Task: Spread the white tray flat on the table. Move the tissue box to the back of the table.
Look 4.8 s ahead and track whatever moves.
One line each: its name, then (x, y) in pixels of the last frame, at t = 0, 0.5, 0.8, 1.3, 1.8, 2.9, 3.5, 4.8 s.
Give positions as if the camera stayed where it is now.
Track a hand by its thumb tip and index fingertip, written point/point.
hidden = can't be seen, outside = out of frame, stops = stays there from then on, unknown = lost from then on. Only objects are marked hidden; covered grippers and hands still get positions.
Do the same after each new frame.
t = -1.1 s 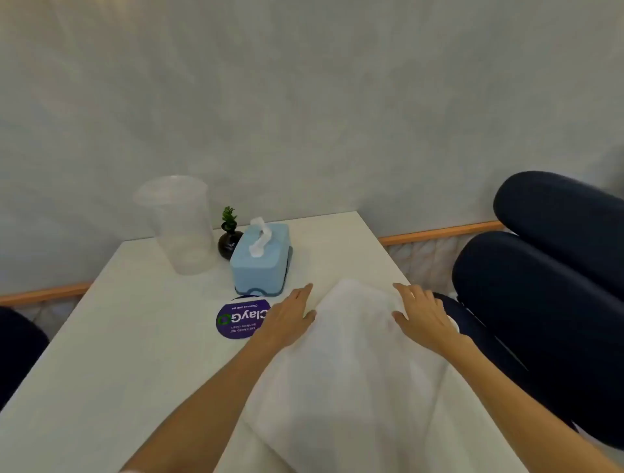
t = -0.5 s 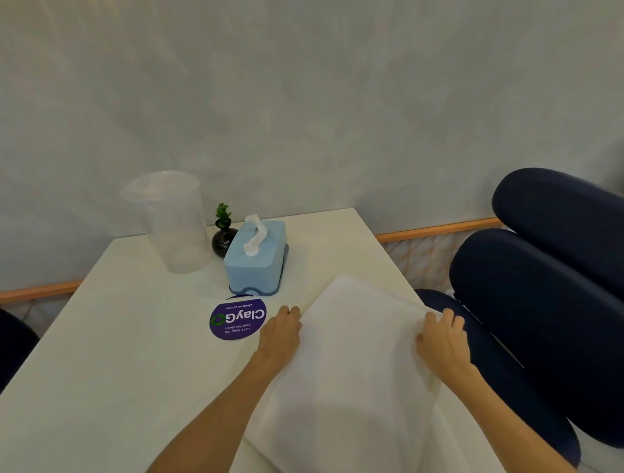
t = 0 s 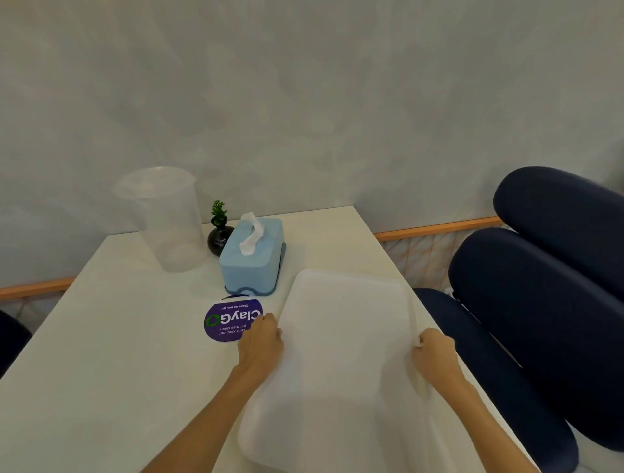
white plastic tray: (341, 366) (362, 348) (365, 349) (369, 352) (375, 353) stops
light blue tissue box: (253, 256) (253, 256) (253, 256) (253, 256) (253, 256) (249, 247) (283, 213) (311, 209)
left hand: (278, 325)/(273, 325) (290, 332)/(285, 335) (295, 333)/(289, 335) (299, 338)/(292, 338) (262, 308)/(255, 302) (276, 272)/(213, 251) (276, 246)/(243, 201) (299, 228)/(290, 203)
right hand: (421, 347)/(419, 354) (417, 301)/(416, 300) (416, 302)/(417, 302) (417, 303)/(415, 303) (358, 274)/(356, 264) (262, 220)/(269, 223) (313, 199)/(318, 195) (325, 219)/(340, 196)

